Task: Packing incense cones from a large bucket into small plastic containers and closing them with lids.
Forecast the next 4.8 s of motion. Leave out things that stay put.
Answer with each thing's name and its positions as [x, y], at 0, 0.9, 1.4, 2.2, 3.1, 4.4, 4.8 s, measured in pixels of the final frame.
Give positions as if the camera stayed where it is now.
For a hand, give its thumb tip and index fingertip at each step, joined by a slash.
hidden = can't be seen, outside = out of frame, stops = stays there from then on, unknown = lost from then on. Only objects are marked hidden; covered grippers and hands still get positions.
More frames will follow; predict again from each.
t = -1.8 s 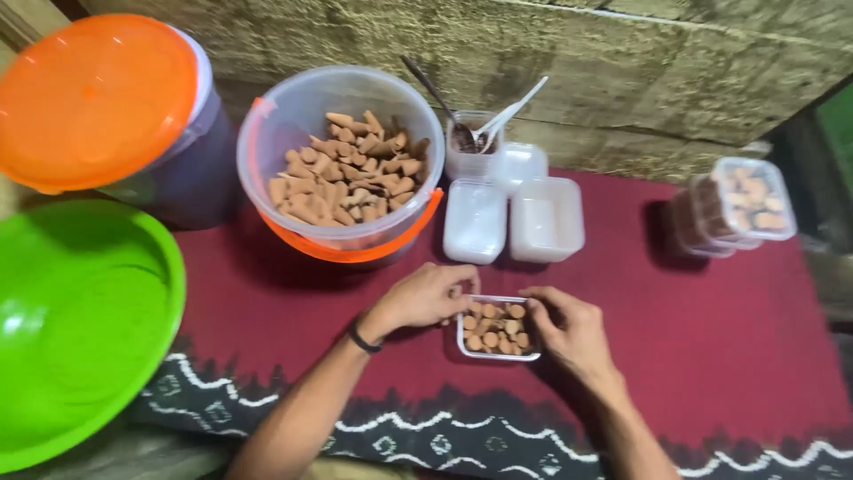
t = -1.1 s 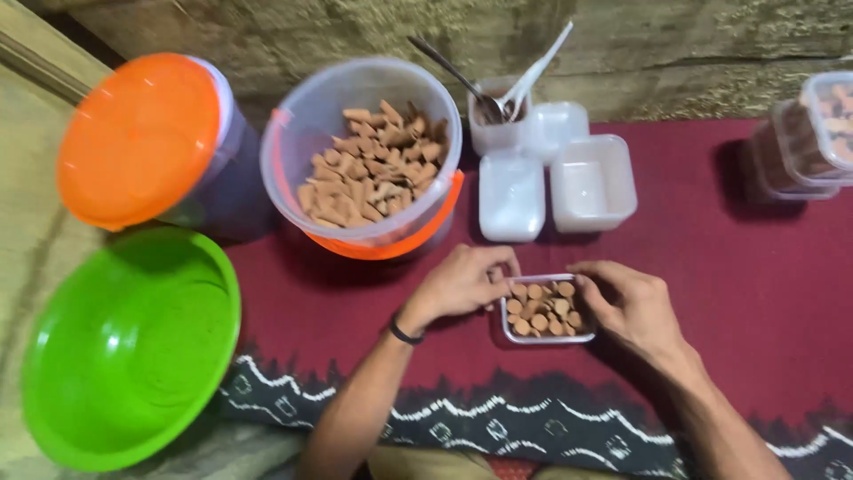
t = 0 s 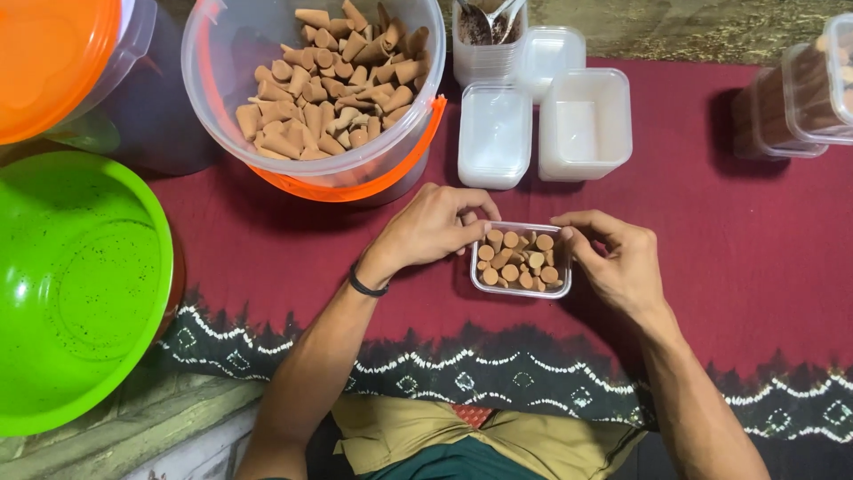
small clear plastic container of incense cones: [521, 260] [517, 271] [525, 268] [525, 263] [522, 266] [530, 292] [528, 264]
left hand: [485, 227]/[499, 224] [490, 226]/[498, 217] [486, 236]/[496, 218] [490, 242]/[504, 223] [490, 241]/[510, 224] [491, 273]/[507, 259] [487, 240]/[499, 228]
right hand: [564, 232]/[554, 222] [559, 241]/[557, 243] [559, 265]/[538, 220] [559, 259]/[544, 214] [560, 252]/[542, 218] [547, 256]/[538, 241] [566, 239]/[553, 223]

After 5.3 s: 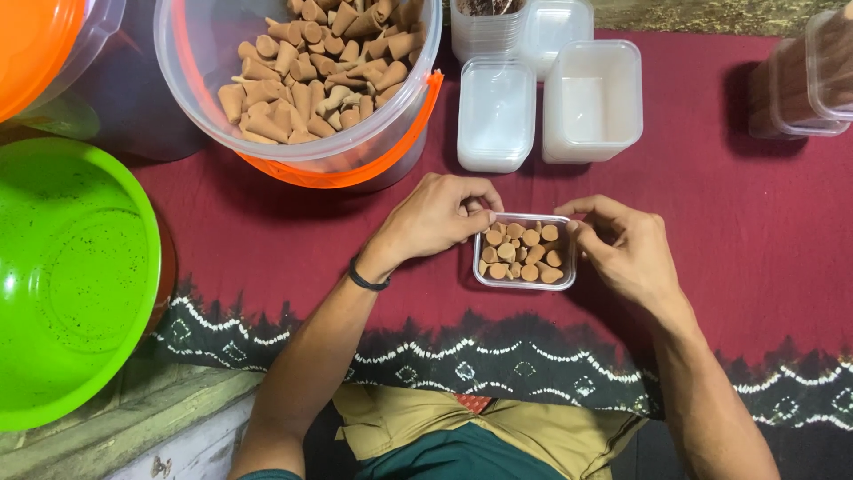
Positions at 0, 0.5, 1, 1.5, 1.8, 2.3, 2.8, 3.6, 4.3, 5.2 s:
clear rectangular plastic lid: [497, 111] [497, 111] [497, 111] [497, 111] [497, 111] [497, 111] [497, 111] [497, 111] [494, 114] [554, 137]
left hand: [486, 217]/[498, 216] [482, 230]/[495, 223] [496, 212]/[507, 199] [493, 219]/[509, 197] [488, 218]/[505, 205] [487, 220]/[503, 205] [483, 185]/[483, 170] [473, 169]/[462, 126] [476, 168]/[466, 126] [494, 175]/[496, 151]
right hand: [573, 226]/[558, 213] [565, 223]/[553, 214] [563, 239]/[546, 207] [560, 245]/[546, 199] [558, 244]/[543, 203] [556, 242]/[541, 203] [547, 226]/[547, 190] [536, 206]/[532, 179] [514, 195]/[530, 146] [567, 179]/[581, 153]

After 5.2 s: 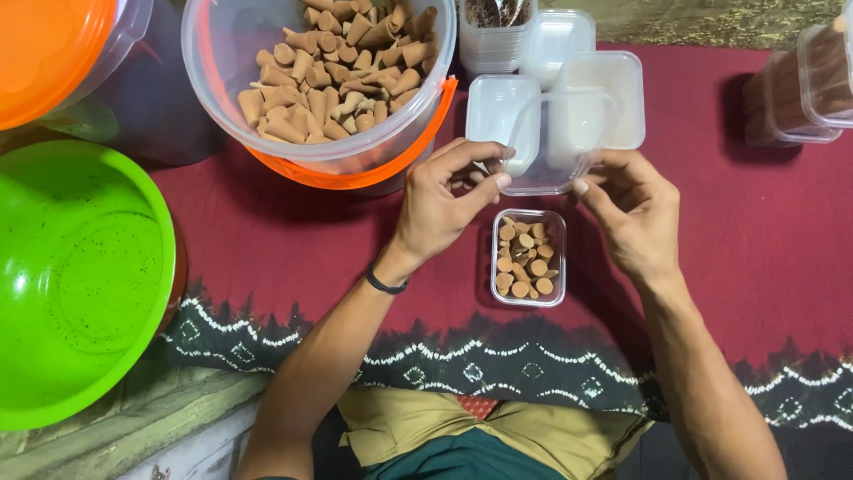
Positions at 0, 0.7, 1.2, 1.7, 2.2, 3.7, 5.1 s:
clear rectangular plastic lid: [560, 141] [542, 225] [535, 254] [528, 258] stops
left hand: [504, 176]/[506, 153] [498, 227]/[511, 212] [492, 243]/[505, 227] [492, 243]/[506, 228] [509, 289]/[522, 209] [504, 296]/[517, 211] [500, 318]/[522, 204]
right hand: [573, 182]/[586, 157] [574, 225]/[572, 207] [569, 239]/[567, 222] [571, 239]/[565, 228] [555, 255]/[558, 214] [556, 265]/[553, 213] [547, 313]/[549, 207]

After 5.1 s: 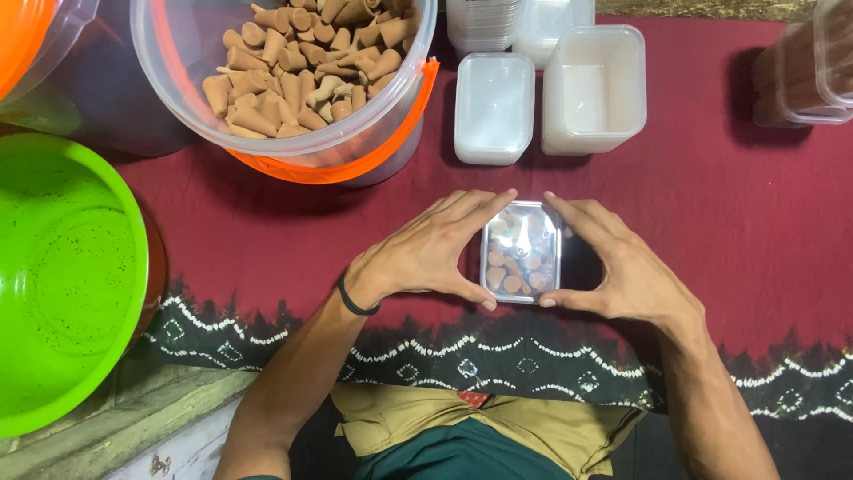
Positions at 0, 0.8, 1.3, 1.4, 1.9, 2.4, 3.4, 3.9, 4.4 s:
left hand: [493, 316]/[516, 195] [497, 312]/[513, 185] [503, 307]/[516, 178] [508, 312]/[521, 178] [504, 310]/[515, 185] [498, 291]/[514, 191] [517, 301]/[517, 176] [517, 265]/[524, 182] [504, 227]/[515, 182]
right hand: [543, 308]/[545, 197] [539, 305]/[549, 192] [537, 297]/[550, 193] [535, 295]/[553, 191] [533, 295]/[551, 190] [539, 275]/[551, 190] [532, 282]/[544, 194] [557, 245]/[556, 181] [561, 240]/[558, 183]

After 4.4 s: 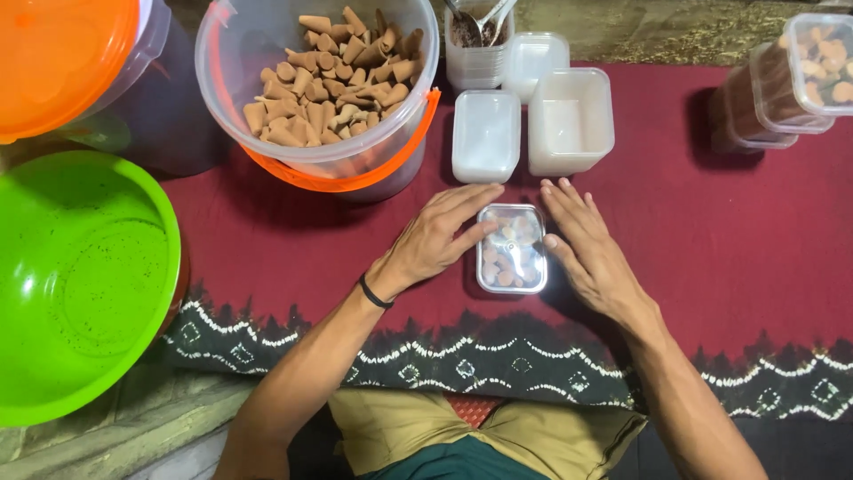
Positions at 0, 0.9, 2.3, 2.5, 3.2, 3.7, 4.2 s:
left hand: [495, 228]/[504, 189] [502, 292]/[506, 179] [496, 230]/[508, 191] [492, 232]/[505, 193] [473, 214]/[476, 189] [484, 250]/[488, 195] [493, 274]/[497, 188]
right hand: [545, 239]/[542, 190] [525, 273]/[539, 189] [539, 246]/[544, 184] [533, 246]/[551, 182] [545, 238]/[551, 194] [540, 247]/[548, 199] [532, 258]/[546, 196]

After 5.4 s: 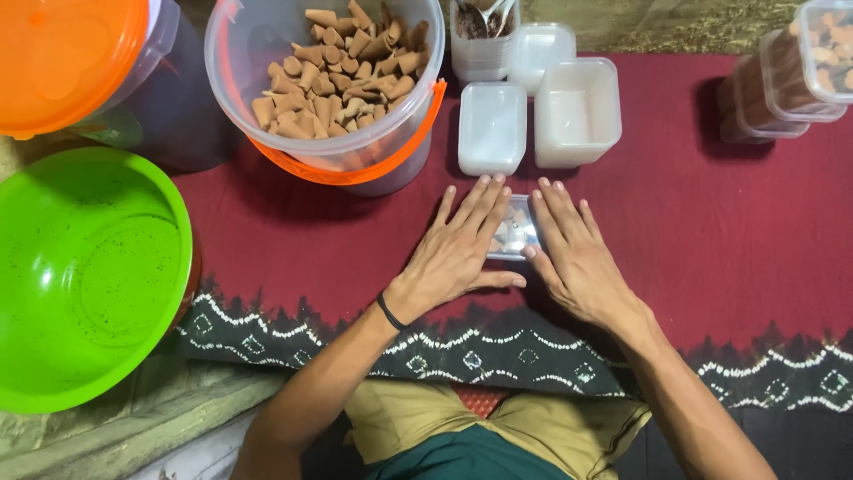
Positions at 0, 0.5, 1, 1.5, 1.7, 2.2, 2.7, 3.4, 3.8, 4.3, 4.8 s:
left hand: [524, 286]/[510, 191] [507, 248]/[504, 189] [505, 260]/[510, 193] [509, 261]/[513, 196] [511, 263]/[513, 198] [503, 265]/[505, 194] [492, 265]/[494, 194] [488, 261]/[486, 193] [489, 258]/[478, 202] [495, 259]/[478, 217] [495, 259]/[479, 229]
right hand: [524, 250]/[532, 194] [523, 253]/[528, 200] [520, 258]/[522, 194] [521, 262]/[522, 194] [520, 262]/[522, 192] [527, 265]/[531, 195] [535, 266]/[541, 193] [543, 265]/[548, 196] [544, 262]/[556, 204] [540, 262]/[556, 216] [539, 259]/[556, 229]

